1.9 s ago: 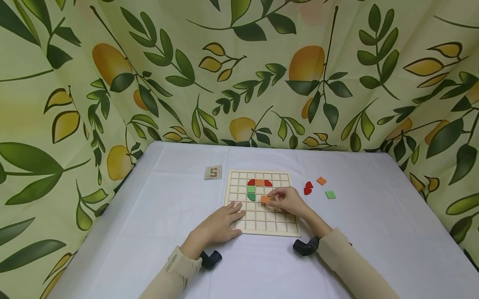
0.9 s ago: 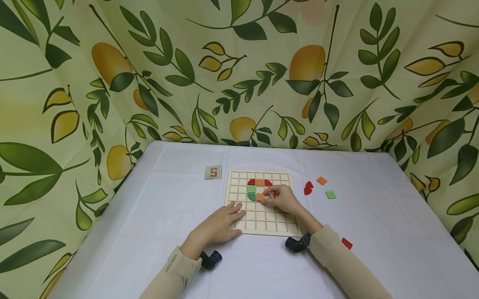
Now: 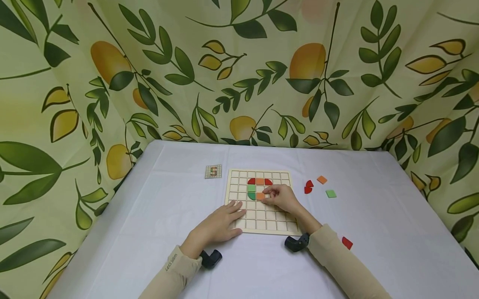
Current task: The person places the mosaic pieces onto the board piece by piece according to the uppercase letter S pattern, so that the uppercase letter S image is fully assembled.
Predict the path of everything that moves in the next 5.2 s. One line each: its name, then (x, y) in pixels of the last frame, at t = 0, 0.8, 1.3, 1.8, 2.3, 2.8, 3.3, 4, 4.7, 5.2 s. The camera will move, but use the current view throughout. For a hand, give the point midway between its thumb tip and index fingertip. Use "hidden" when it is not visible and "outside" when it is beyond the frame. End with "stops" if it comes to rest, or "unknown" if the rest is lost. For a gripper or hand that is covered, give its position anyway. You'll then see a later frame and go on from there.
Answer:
right hand: (265, 199) (267, 197) (273, 196) (281, 197) (291, 199) (303, 202) (314, 212) (333, 227) (350, 241) (349, 243)

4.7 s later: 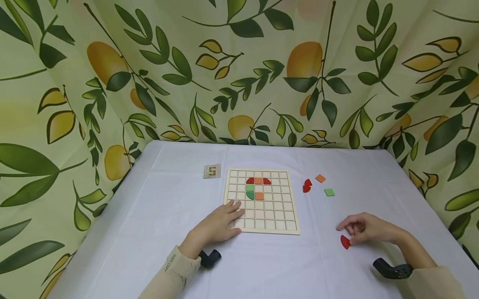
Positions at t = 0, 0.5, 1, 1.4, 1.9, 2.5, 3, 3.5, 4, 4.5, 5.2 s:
red quarter-circle tile: (345, 242) (343, 241) (329, 222) (321, 213) (320, 213) (319, 212) (313, 208) (306, 205) (298, 202) (290, 201) (281, 198)
right hand: (348, 239) (347, 241) (334, 226) (326, 218) (323, 216) (322, 216) (317, 211) (309, 209) (301, 206) (292, 204) (283, 202)

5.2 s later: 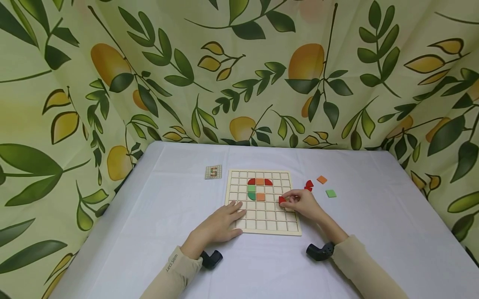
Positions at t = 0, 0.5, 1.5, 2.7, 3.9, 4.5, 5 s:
red quarter-circle tile: (282, 199) (277, 198) (270, 196) stops
right hand: (284, 203) (279, 202) (272, 199) (270, 199) (282, 202) (300, 199) (311, 197)

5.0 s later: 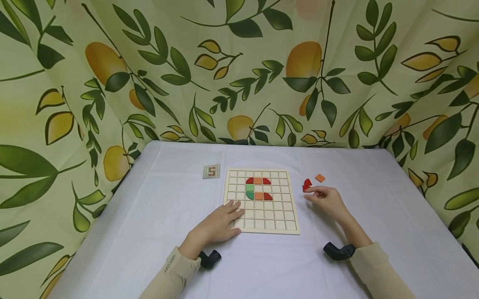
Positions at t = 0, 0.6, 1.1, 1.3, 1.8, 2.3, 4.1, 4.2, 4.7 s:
light green square tile: (329, 191) (329, 191) (329, 191) (329, 191) (329, 191) (328, 191) (321, 193) (318, 194) (307, 198)
right hand: (309, 196) (319, 195) (329, 193) (332, 193) (336, 192) (336, 193) (329, 195) (325, 197) (313, 200)

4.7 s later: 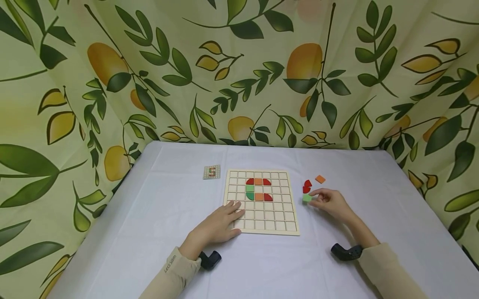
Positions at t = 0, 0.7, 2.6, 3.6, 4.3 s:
light green square tile: (307, 199) (296, 201) (270, 205) stops
right hand: (314, 201) (302, 205) (275, 208) stops

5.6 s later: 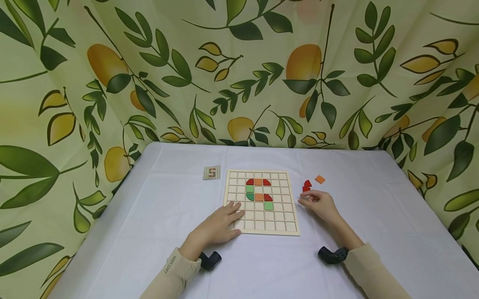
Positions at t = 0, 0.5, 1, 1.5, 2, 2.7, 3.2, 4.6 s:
red quarter-circle tile: (306, 189) (306, 189) (306, 189) (306, 189) (306, 189) (305, 192) (301, 195) (286, 203)
right hand: (304, 200) (312, 194) (313, 192) (311, 192) (312, 193) (310, 196) (306, 198) (290, 207)

